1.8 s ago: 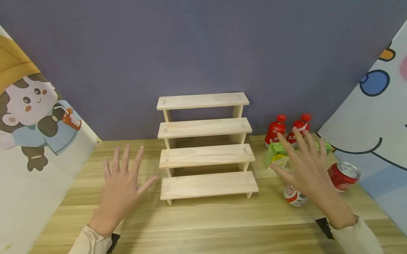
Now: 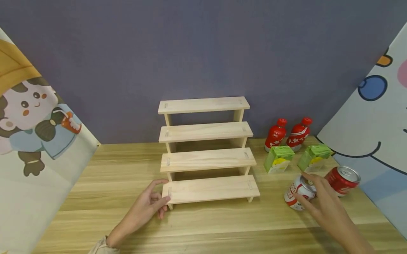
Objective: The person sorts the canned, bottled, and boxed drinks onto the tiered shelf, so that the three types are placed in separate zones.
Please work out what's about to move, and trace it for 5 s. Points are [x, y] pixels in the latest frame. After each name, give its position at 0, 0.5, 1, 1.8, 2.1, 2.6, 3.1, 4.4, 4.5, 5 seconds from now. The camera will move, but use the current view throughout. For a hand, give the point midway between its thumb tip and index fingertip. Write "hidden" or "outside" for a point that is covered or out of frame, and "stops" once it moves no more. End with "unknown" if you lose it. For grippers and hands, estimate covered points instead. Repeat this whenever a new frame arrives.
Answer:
white Coca-Cola can: [300, 193] [300, 192] [297, 190] [283, 178] [272, 174] [258, 161] [241, 138] [202, 99] [198, 96] [187, 91]
right hand: [302, 187] [302, 188] [303, 188] [287, 180] [280, 175] [266, 162] [245, 136] [199, 89] [195, 86] [182, 79]

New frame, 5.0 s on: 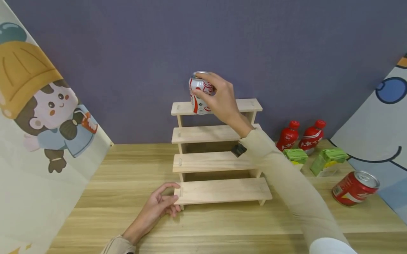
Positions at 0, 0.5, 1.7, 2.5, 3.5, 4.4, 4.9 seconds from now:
right hand: [196, 81] [192, 77] [204, 86] [216, 105] [243, 142] [276, 160] [295, 162]

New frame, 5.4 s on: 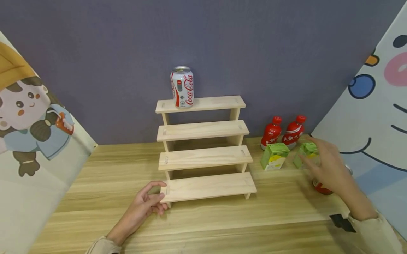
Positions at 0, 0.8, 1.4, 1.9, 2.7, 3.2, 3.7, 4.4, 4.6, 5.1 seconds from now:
red Coca-Cola can: [326, 186] [326, 186] [326, 178] [329, 177] [322, 169] [311, 162] [293, 159] [274, 144] [273, 142] [264, 129]
right hand: [306, 147] [322, 161] [332, 172] [333, 173] [326, 165] [318, 154] [304, 153] [288, 138] [286, 136] [275, 119]

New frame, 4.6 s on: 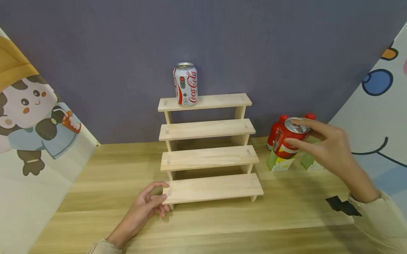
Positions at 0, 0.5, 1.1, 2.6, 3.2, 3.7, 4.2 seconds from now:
red Coca-Cola can: [291, 138] [281, 123] [265, 109] [230, 81] stops
right hand: [295, 135] [284, 117] [268, 101] [226, 64] [225, 67] [227, 69] [230, 69]

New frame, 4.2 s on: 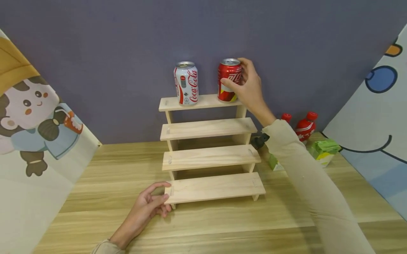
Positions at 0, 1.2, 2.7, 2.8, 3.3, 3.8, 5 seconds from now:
green and yellow juice box: [275, 163] [275, 163] [275, 163] [275, 163] [275, 163] [279, 154] [280, 155]
right hand: [231, 68] [249, 88] [281, 135] [283, 134] [288, 143] [288, 149] [290, 149]

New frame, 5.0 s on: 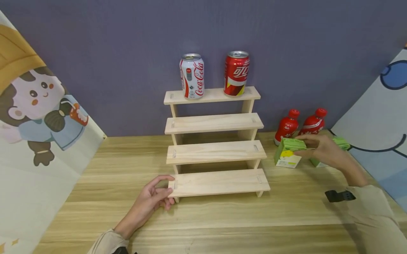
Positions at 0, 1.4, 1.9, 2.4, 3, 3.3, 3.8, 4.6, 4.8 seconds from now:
green and yellow juice box: [290, 153] [286, 140] [283, 138] [280, 128] [257, 125] [246, 120] [236, 111] [200, 110] [195, 110]
right hand: [297, 146] [296, 133] [293, 131] [293, 122] [268, 117] [255, 111] [246, 101] [204, 98] [199, 98]

